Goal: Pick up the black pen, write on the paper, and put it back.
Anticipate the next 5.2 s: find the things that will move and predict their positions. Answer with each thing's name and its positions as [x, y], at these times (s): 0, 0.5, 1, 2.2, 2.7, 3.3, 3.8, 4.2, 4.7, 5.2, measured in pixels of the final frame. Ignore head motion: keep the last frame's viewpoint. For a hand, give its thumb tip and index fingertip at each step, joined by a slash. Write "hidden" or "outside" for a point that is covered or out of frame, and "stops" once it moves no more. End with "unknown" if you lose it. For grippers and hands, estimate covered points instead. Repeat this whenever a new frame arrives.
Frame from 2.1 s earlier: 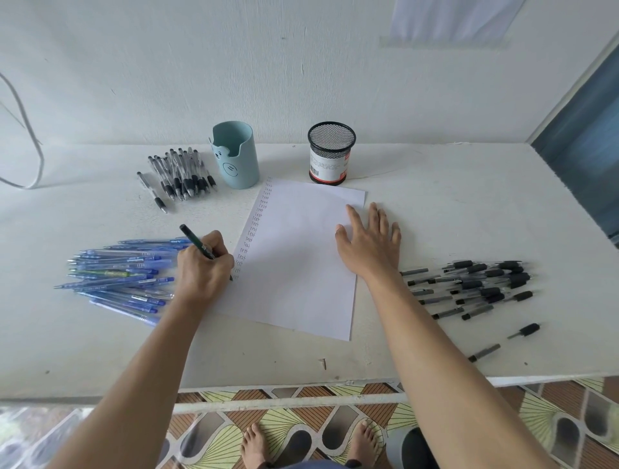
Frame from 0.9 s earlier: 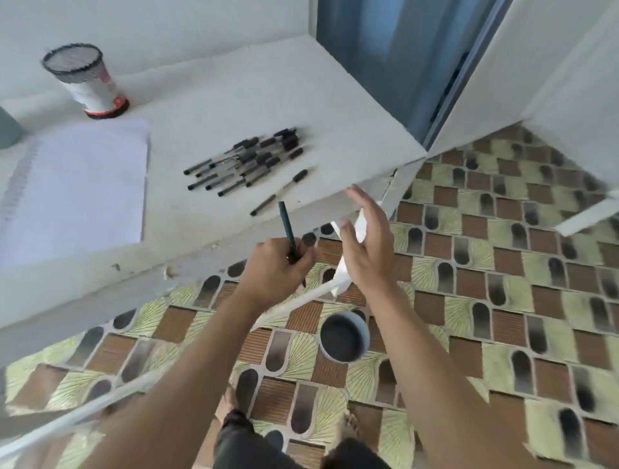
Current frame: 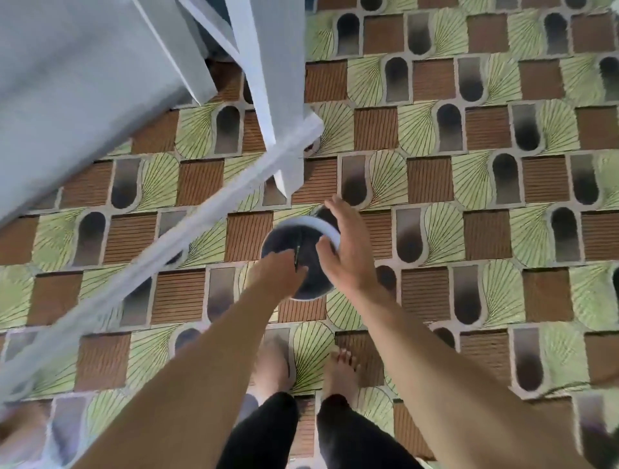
dark green pen: [297, 255] [308, 268] [308, 268] hidden hidden hidden hidden hidden hidden hidden
left hand: [306, 261]/[292, 263] [299, 247]/[286, 226] unknown

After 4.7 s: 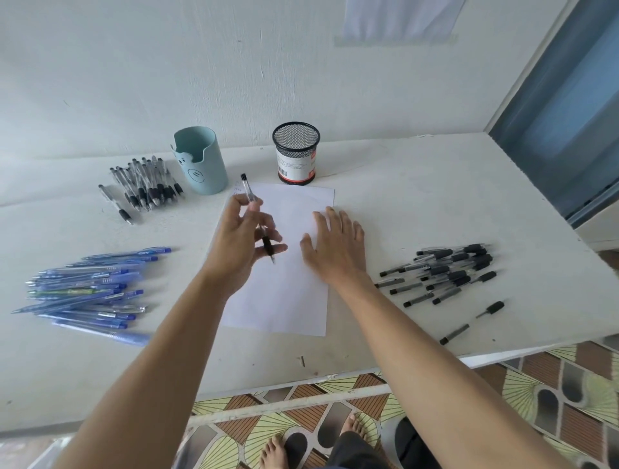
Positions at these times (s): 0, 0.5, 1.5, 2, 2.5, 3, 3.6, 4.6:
clear pen with black grip: [258, 219] [169, 237] [163, 264] [164, 265] [168, 264] [168, 236] [124, 201] [123, 204]
left hand: [256, 202]/[261, 209] [172, 210]/[196, 230] [189, 277]/[171, 279] [190, 276]/[175, 274] [194, 277]/[183, 279] [169, 219]/[183, 233] [130, 203]/[116, 192] [264, 237]/[262, 216]
right hand: [308, 234]/[319, 211] [300, 236]/[318, 210] [302, 235]/[319, 209] [301, 236]/[318, 209] [300, 236]/[318, 209] [299, 237]/[318, 209] [295, 238]/[318, 217] [317, 231]/[317, 214]

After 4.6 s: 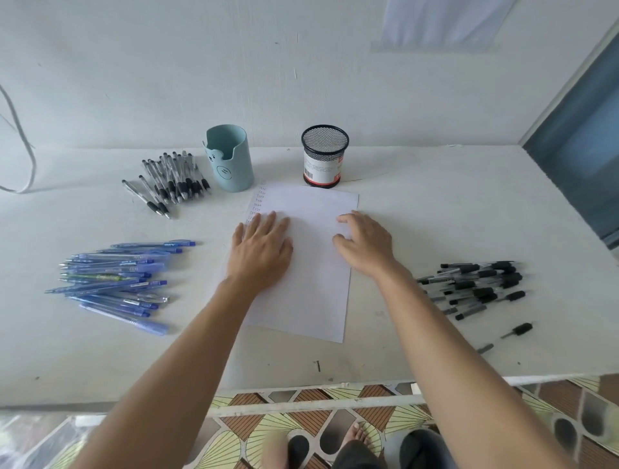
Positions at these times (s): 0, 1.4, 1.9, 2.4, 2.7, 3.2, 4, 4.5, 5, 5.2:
clear pen with black grip: hidden [403, 242] [303, 268] [286, 257] [247, 228] [185, 256] [182, 269] [185, 263] stops
left hand: [286, 238]/[284, 216] [285, 237]/[285, 219] [266, 233]/[265, 217] [277, 228]/[274, 250] [236, 203]/[250, 204] [165, 215]/[178, 247] [224, 260]/[212, 266] [209, 278]/[195, 279] stops
right hand: [339, 235]/[340, 218] [392, 242]/[386, 231] [292, 250]/[303, 243] [330, 245]/[335, 220] [320, 248]/[335, 218] stops

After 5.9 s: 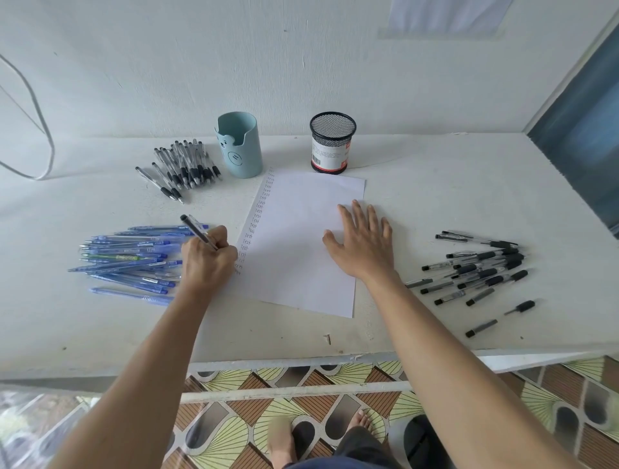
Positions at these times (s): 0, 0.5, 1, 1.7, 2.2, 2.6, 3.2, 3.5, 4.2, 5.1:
clear pen with black grip: [206, 240] [213, 231] [198, 204] [167, 174] [164, 181] [164, 181] [164, 181] [164, 181] [164, 181] hidden
clear pen with black grip: [481, 239] [481, 239] [481, 239] [481, 239] [481, 239] [475, 234] [425, 217] [334, 246] [304, 246] [203, 210]
left hand: [228, 256]/[218, 257] [207, 211]/[222, 220] [197, 189]/[209, 200] [188, 176]/[174, 166] [293, 232]/[290, 215] [293, 233]/[290, 215] [292, 234]/[290, 216] [283, 237]/[288, 218] [307, 235]/[298, 246] [207, 186]/[243, 197]
right hand: [330, 231]/[343, 204] [328, 229]/[343, 205] [327, 229]/[343, 205] [327, 230]/[343, 206] [372, 227]/[364, 218] [456, 237]/[446, 220] [393, 205]/[397, 206] [311, 208]/[322, 215] [341, 231]/[340, 207] [320, 240]/[332, 211]

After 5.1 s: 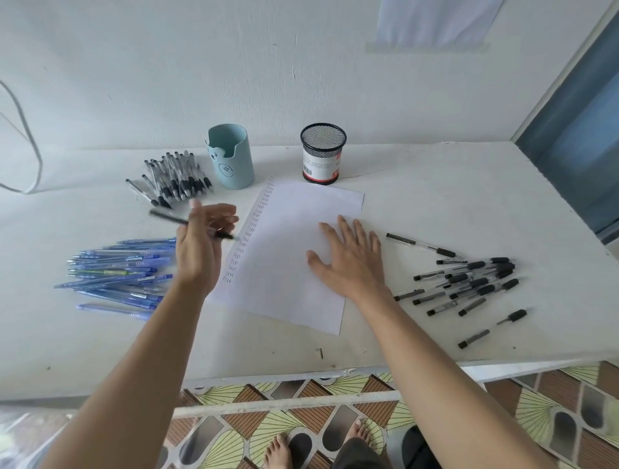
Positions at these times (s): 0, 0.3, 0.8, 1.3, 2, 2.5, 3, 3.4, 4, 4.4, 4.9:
clear pen with black grip: [192, 224] [189, 254] [187, 252] [193, 251] [195, 252] [180, 239] [205, 243] [162, 196] [173, 198] stops
clear pen with black grip: [421, 244] [421, 244] [421, 244] [421, 244] [421, 244] [421, 244] [421, 244] [421, 244] [421, 244] [421, 244] [349, 222]
left hand: [197, 199]/[234, 210] [228, 242]/[220, 248] [213, 269]/[197, 271] [211, 269]/[202, 271] [215, 271]/[201, 271] [207, 233]/[202, 235] [200, 231]/[217, 228] [169, 199]/[155, 189] [269, 233]/[267, 217] [285, 248]/[280, 226] [284, 247]/[280, 225]
right hand: [312, 251]/[324, 222] [312, 250]/[325, 222] [312, 251]/[325, 223] [313, 251]/[325, 222] [312, 251]/[325, 223] [312, 250]/[325, 223] [313, 251]/[325, 222] [313, 251]/[325, 222] [312, 252]/[323, 224] [372, 248]/[370, 224] [340, 214]/[336, 205]

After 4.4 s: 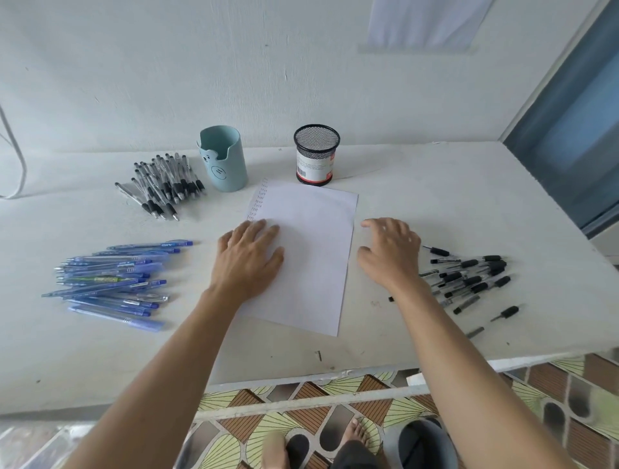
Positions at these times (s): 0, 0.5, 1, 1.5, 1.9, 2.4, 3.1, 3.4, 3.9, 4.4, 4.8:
clear pen with black grip: [424, 247] [345, 223] [288, 270] [272, 263] [249, 224] [197, 235] [168, 270] [176, 268] [178, 268] [182, 270] [170, 265]
left hand: [280, 250]/[274, 228] [279, 250]/[274, 227] [279, 242]/[264, 252] [274, 248]/[265, 263] [251, 228]/[261, 217] [183, 199]/[214, 229] [200, 284]/[182, 287] [201, 285]/[186, 287] [201, 284]/[189, 283] [205, 284]/[189, 284] [203, 276]/[196, 276]
right hand: [367, 248]/[365, 225] [335, 216]/[331, 207] [305, 238]/[303, 227] [317, 250]/[323, 223] stops

